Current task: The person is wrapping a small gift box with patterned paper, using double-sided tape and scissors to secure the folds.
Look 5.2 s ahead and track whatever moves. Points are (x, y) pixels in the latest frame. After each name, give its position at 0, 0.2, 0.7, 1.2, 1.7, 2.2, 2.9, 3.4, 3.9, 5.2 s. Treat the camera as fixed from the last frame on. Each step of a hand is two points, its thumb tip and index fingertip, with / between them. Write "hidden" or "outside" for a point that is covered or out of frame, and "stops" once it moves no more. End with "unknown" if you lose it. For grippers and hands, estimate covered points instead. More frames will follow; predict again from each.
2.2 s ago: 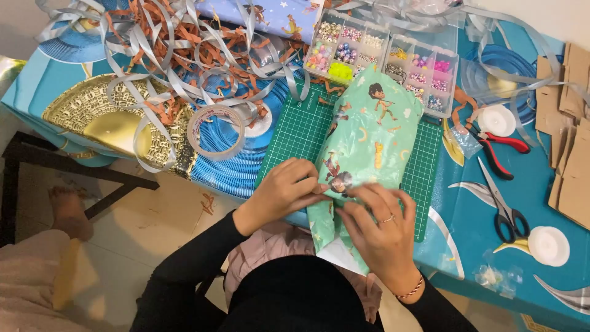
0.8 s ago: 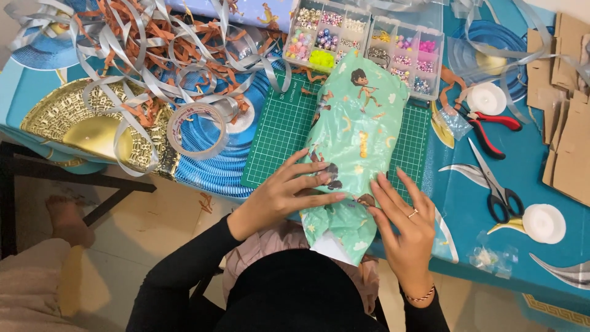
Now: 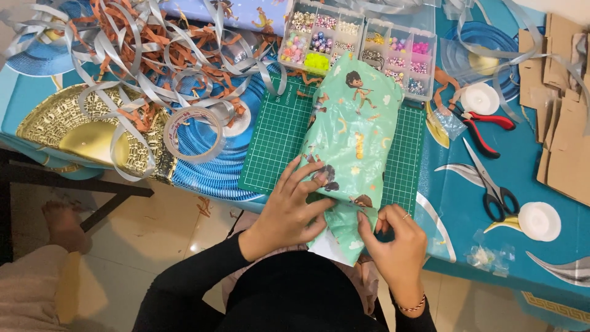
gift box in green patterned wrapping paper: (351, 135) (352, 135) (352, 134) (352, 134) (353, 132) (353, 133) (355, 134) (360, 137) (362, 137) (367, 136)
left hand: (325, 207)/(331, 206) (341, 214)/(330, 205) (340, 210)/(335, 205) (352, 232)/(340, 219) (350, 227)/(337, 231) (350, 227)/(337, 231) (344, 230)/(327, 234) (345, 232)/(330, 236) (333, 210)/(329, 211) (302, 239)/(286, 232)
right hand: (362, 214)/(381, 234) (356, 219)/(380, 237) (360, 214)/(368, 237) (361, 229)/(352, 227) (375, 209)/(371, 201) (363, 216)/(363, 212) (355, 221)/(356, 214) (351, 230)/(346, 222) (341, 210)/(344, 211) (336, 191)/(332, 196)

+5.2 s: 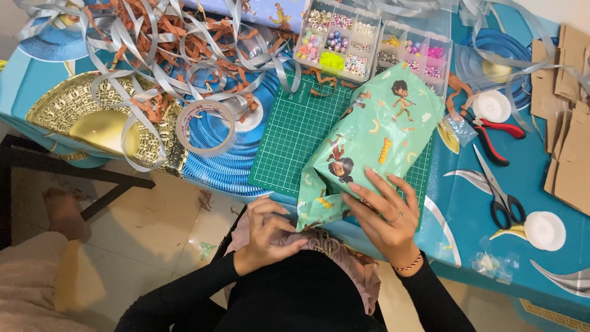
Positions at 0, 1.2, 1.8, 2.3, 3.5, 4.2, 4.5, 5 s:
gift box in green patterned wrapping paper: (378, 138) (379, 137) (382, 135) (390, 155) (367, 176) (366, 176) (358, 171) (356, 167)
left hand: (307, 238)/(291, 231) (306, 171)/(295, 163) (319, 168)/(300, 171) (338, 216)/(343, 190) (333, 249)/(318, 241) (331, 232)/(326, 225) (339, 238)/(346, 210) (370, 227)/(367, 222)
right hand: (346, 192)/(342, 197) (329, 216)/(331, 185) (343, 222)/(333, 189) (398, 217)/(381, 203) (394, 255)/(382, 246) (397, 235)/(384, 235) (384, 241)/(373, 230) (378, 239)/(371, 230)

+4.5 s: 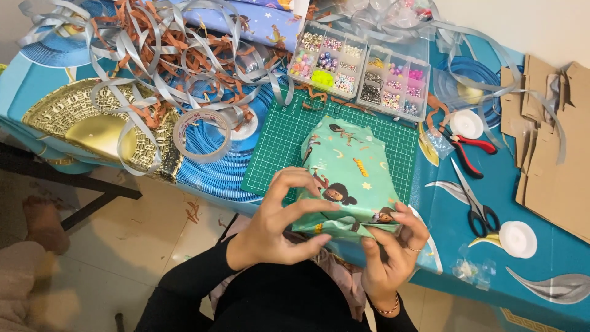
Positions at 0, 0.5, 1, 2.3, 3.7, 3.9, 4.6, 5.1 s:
gift box in green patterned wrapping paper: (348, 173) (346, 170) (346, 171) (344, 161) stops
left hand: (331, 234)/(337, 208) (359, 224)/(356, 219) (358, 223)/(359, 217) (342, 224)/(345, 222) (329, 245)/(324, 242) (329, 246)/(322, 242) (327, 248)/(326, 237) (329, 239)/(326, 225)
right hand: (372, 240)/(362, 232) (366, 238)/(360, 231) (388, 238)/(407, 227) (344, 243)/(353, 234) (339, 251)/(355, 260) (335, 246)/(339, 246) (332, 246)/(335, 236) (347, 233)/(342, 240)

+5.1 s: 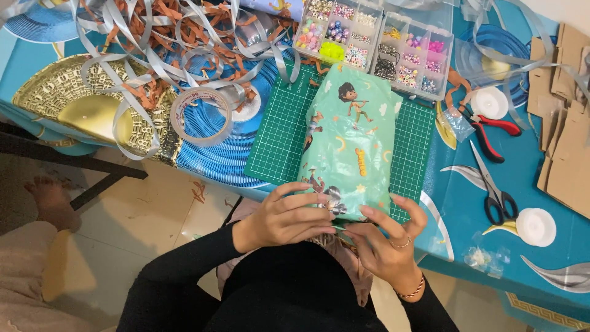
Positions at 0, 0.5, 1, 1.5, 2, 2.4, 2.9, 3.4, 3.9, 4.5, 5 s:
roll of double-sided tape: (202, 116) (202, 116) (202, 116) (202, 116) (202, 116) (202, 116) (202, 116) (197, 119) (295, 174) (358, 220) (338, 234)
left hand: (336, 230)/(333, 215) (332, 222)/(335, 219) (329, 212)/(337, 209) (313, 220)/(320, 194) (313, 205)/(284, 200) (307, 204)/(289, 200) (297, 229)/(278, 217) (234, 149)/(203, 126) (276, 213)/(280, 203) (328, 276)/(337, 197) (338, 272)/(330, 209)
right hand: (355, 223)/(350, 230) (344, 220)/(344, 223) (348, 207)/(345, 212) (346, 203)/(344, 212) (346, 202)/(345, 212) (348, 206)/(346, 214) (346, 206)/(346, 215) (512, 219)/(518, 213) (437, 263)/(399, 251) (351, 256)/(330, 251) (347, 271)/(327, 269)

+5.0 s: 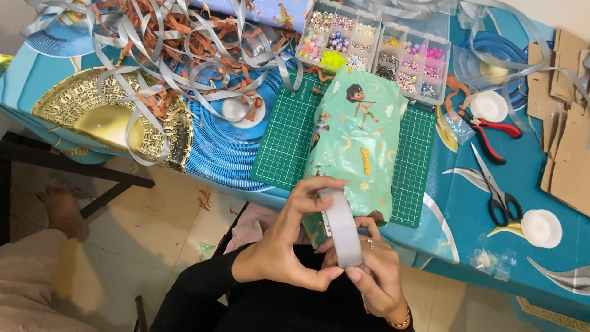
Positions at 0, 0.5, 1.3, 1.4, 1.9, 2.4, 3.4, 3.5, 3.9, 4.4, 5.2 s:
roll of double-sided tape: (340, 230) (349, 256) (353, 277) (356, 274) (358, 274) (370, 252) (348, 253) (348, 252) (355, 262) (350, 261) (356, 267)
left hand: (341, 269)/(332, 206) (317, 234)/(360, 205) (347, 278)/(341, 281) (349, 274)/(339, 278) (348, 277)/(355, 279) (324, 245)/(355, 238) (331, 240)/(341, 233) (336, 247)/(346, 238) (333, 262)/(346, 220) (346, 271)/(354, 246) (333, 255)/(354, 234)
right hand: (350, 268)/(331, 268) (356, 300)/(341, 291) (381, 255)/(362, 272) (381, 253)/(364, 270) (388, 249)/(369, 268) (430, 251)/(398, 262) (376, 288)/(349, 285) (373, 281)/(335, 282) (386, 301)/(355, 311) (368, 278)/(340, 288) (387, 311)/(354, 312)

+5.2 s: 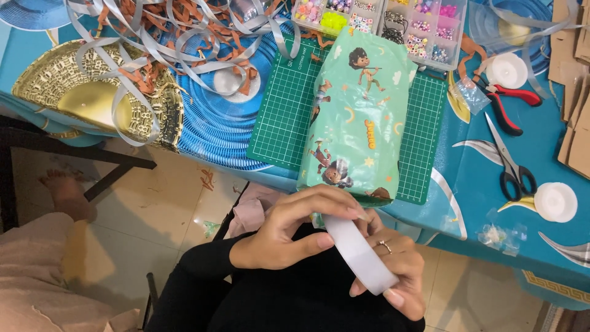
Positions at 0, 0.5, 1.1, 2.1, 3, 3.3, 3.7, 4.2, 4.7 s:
roll of double-sided tape: (357, 251) (351, 241) (353, 239) (352, 228) (351, 226) (352, 226) (352, 240) (352, 249) (349, 256)
left hand: (332, 238)/(356, 215) (350, 251)/(365, 212) (357, 253)/(370, 218) (353, 237)/(359, 205) (350, 233)/(358, 199) (353, 238)/(358, 202) (348, 257)/(356, 241) (346, 263)/(358, 254) (346, 270)/(350, 253)
right hand: (391, 293)/(355, 294) (364, 254)/(343, 266) (372, 252)/(369, 275) (368, 246)/(368, 264) (365, 251)/(364, 264) (367, 250)/(368, 264) (376, 249)/(370, 274) (378, 251)/(360, 276) (380, 252)/(364, 263)

